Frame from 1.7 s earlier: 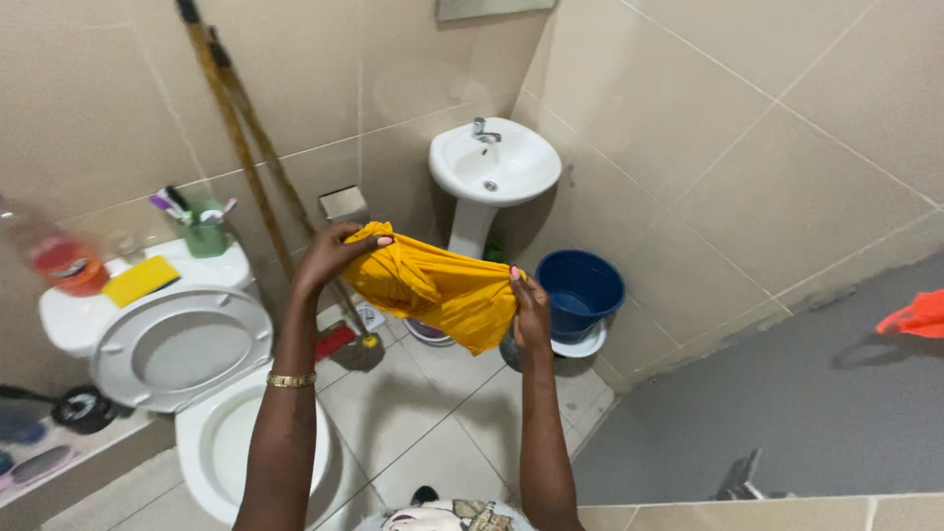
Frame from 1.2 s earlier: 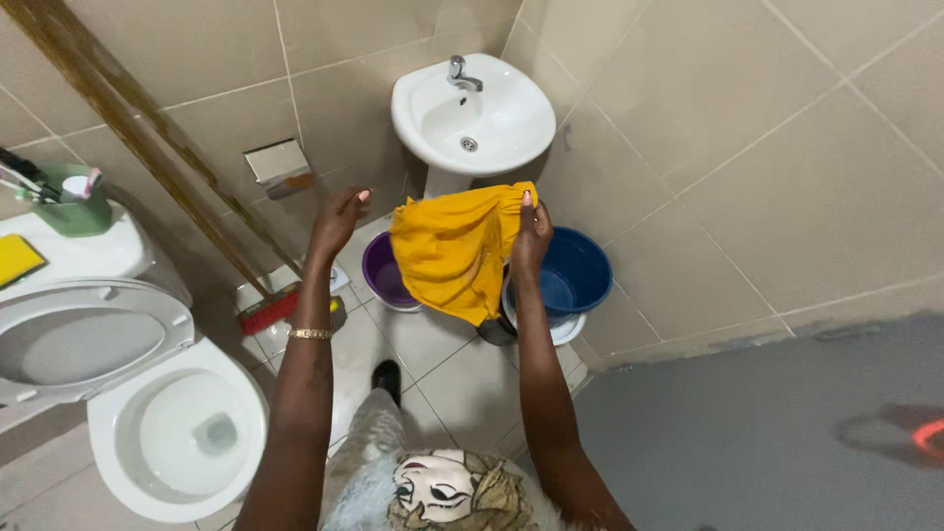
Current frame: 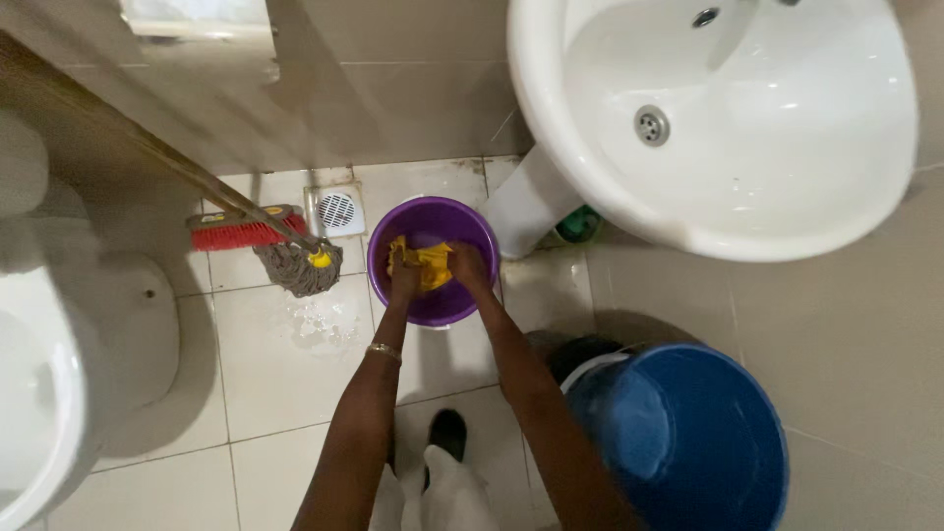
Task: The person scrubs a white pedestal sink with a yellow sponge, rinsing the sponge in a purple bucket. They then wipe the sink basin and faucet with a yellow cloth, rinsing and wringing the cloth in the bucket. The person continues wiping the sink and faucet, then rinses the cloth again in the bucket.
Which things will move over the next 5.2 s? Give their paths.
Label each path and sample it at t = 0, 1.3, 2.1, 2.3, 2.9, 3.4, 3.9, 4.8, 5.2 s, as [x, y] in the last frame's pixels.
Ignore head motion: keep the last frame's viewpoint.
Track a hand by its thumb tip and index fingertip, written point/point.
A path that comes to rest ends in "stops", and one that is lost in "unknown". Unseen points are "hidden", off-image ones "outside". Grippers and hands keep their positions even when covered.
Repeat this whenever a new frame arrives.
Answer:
yellow cloth: [425, 264] [433, 265] [464, 273] [460, 269] [447, 263] [444, 257] [457, 252] [448, 212] [442, 184]
left hand: [420, 249]/[403, 223] [411, 245]/[420, 252] [446, 253]/[471, 258] [461, 251]/[474, 251] [468, 272]/[473, 274] [458, 258]/[458, 264] [437, 247]/[459, 250] [484, 253]/[461, 256] [462, 217]/[420, 196]
right hand: [448, 249]/[444, 237] [429, 266]/[430, 245] [467, 246]/[476, 245] [456, 237]/[448, 235] [424, 247]/[422, 246] [423, 229]/[426, 228] [498, 220]/[462, 201] [432, 204]/[441, 209] [457, 157]/[453, 167]

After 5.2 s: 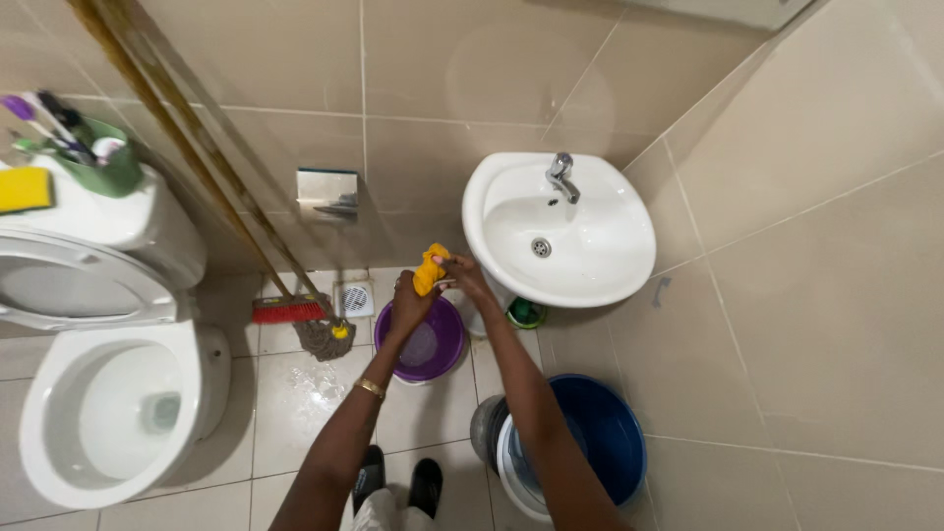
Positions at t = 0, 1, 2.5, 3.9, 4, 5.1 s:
yellow cloth: [429, 270] [462, 224] [313, 232] [359, 228] [377, 231] [608, 236]
left hand: [439, 284]/[419, 276] [446, 187]/[455, 196] [376, 198]/[393, 153] [324, 154]/[311, 150] [350, 166]/[333, 159] [594, 200]/[598, 199]
right hand: [437, 257]/[435, 262] [463, 181]/[473, 156] [383, 206]/[375, 185] [438, 195]/[446, 192] [454, 172]/[456, 166] [632, 236]/[623, 219]

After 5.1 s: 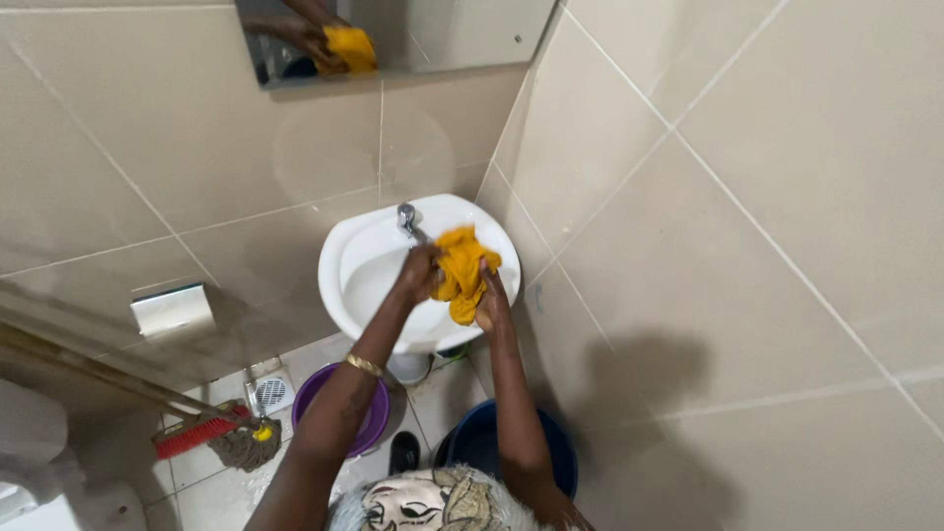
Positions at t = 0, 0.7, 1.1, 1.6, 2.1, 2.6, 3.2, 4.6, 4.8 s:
yellow cloth: [463, 271] [433, 216] [441, 198] [479, 237] [475, 247] [475, 248] [466, 227] [492, 276] [490, 287]
left hand: [439, 245]/[445, 242] [409, 252]/[409, 252] [404, 246]/[404, 246] [458, 226]/[461, 226] [441, 248]/[428, 248] [462, 237]/[460, 216] [455, 202]/[458, 222] [475, 259]/[460, 248] [473, 280]/[463, 266]
right hand: [480, 266]/[473, 253] [432, 208]/[456, 188] [445, 206]/[445, 182] [498, 221]/[497, 219] [515, 213]/[494, 209] [478, 216]/[474, 208] [488, 224]/[499, 200] [478, 270]/[476, 255] [482, 303]/[475, 266]

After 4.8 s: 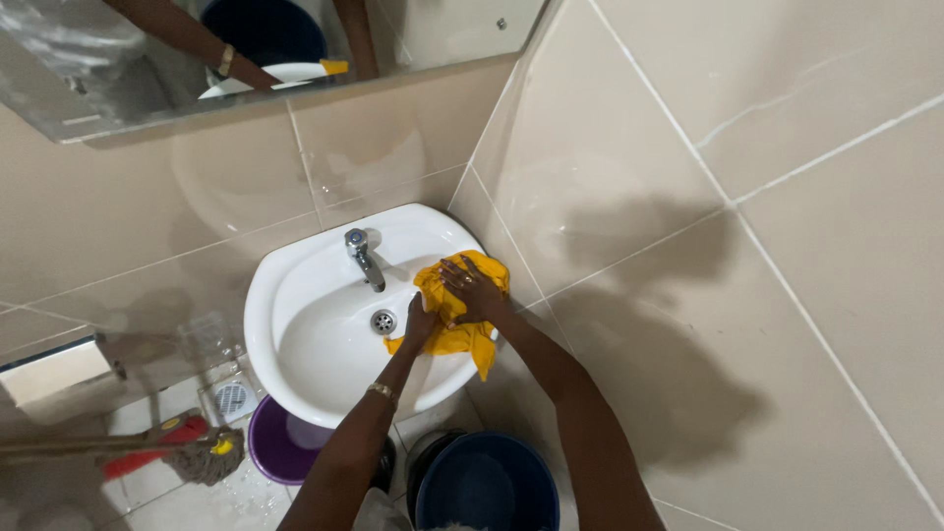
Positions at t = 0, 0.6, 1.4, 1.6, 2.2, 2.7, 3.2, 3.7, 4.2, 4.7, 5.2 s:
yellow cloth: [460, 307] [448, 326] [373, 347] [440, 303] [446, 259] [420, 271] [364, 285] [313, 318] [369, 315] [328, 328] [396, 345]
left hand: [439, 300]/[428, 280] [356, 340]/[350, 330] [318, 327]/[316, 319] [322, 334]/[316, 328] [322, 334]/[312, 331] [304, 334]/[292, 322] [276, 337]/[270, 321] [242, 355]/[235, 341] [252, 350]/[245, 337] [266, 333]/[268, 323] [312, 336]/[314, 326]
right hand: [450, 325]/[442, 278] [419, 358]/[439, 308] [395, 323]/[371, 320] [478, 285]/[457, 268] [467, 217]/[463, 231] [417, 241]/[422, 246] [344, 256]/[358, 255] [260, 337]/[271, 331] [346, 319]/[346, 315] [280, 338]/[298, 324] [397, 356]/[401, 352]

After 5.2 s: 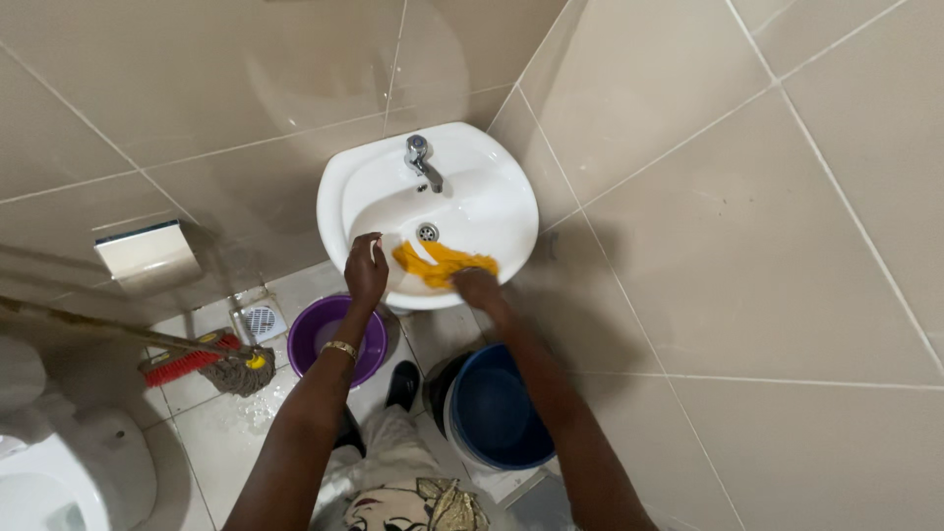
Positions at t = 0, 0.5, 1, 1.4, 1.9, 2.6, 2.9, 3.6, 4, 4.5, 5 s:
yellow cloth: [444, 265] [482, 225] [438, 241] [410, 263] [473, 227] [401, 251] [405, 294] [526, 198] [527, 219] [480, 287] [353, 264]
left hand: [376, 244]/[377, 236] [379, 247]/[376, 241] [378, 249]/[376, 244] [377, 247]/[374, 240] [380, 248]/[378, 245] [380, 243]/[377, 240] [386, 241]/[380, 241] [384, 243]/[380, 245] [379, 240]/[377, 245] [368, 263]/[373, 265] [283, 320]/[291, 319]
right hand: [446, 275]/[447, 273] [475, 214]/[487, 186] [428, 223]/[435, 204] [388, 252]/[377, 241] [465, 216]/[477, 190] [361, 253]/[376, 237] [382, 286]/[383, 282] [509, 210]/[499, 202] [514, 229]/[511, 220] [462, 276]/[469, 270] [333, 281]/[361, 247]

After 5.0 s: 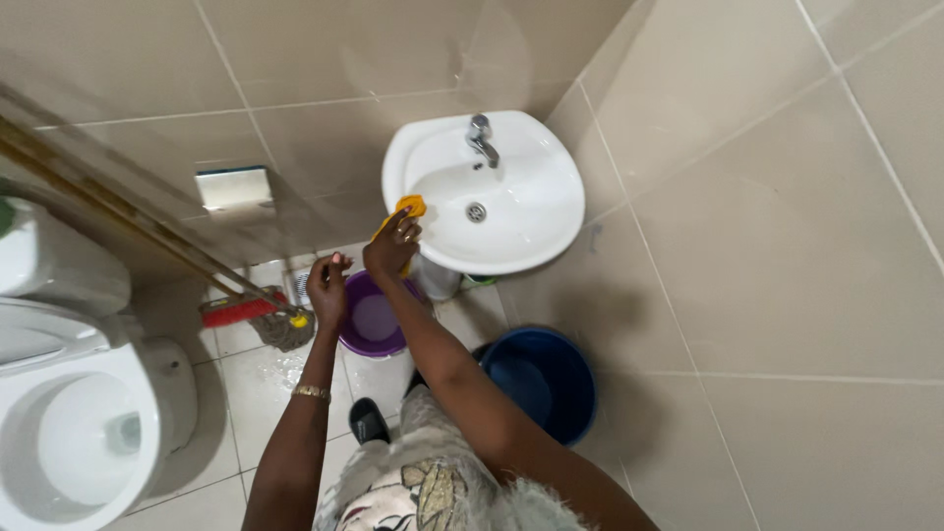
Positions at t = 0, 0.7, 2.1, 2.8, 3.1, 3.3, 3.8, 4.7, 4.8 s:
yellow cloth: [403, 221] [387, 207] [518, 122] [512, 123] [504, 125] [507, 136] [524, 130] [569, 178] [569, 199]
left hand: [336, 258]/[342, 260] [328, 243]/[330, 241] [434, 204]/[426, 199] [436, 207]/[430, 205] [434, 206]/[427, 204] [433, 207]/[427, 205] [436, 211]/[430, 212] [432, 204]/[429, 206] [432, 203]/[429, 205]
right hand: [382, 234]/[412, 206] [411, 219]/[406, 201] [508, 124]/[519, 97] [514, 108]/[529, 96] [485, 121]/[502, 107] [491, 141]/[494, 120] [511, 140]/[501, 120] [566, 190]/[571, 166] [563, 205]/[571, 185]

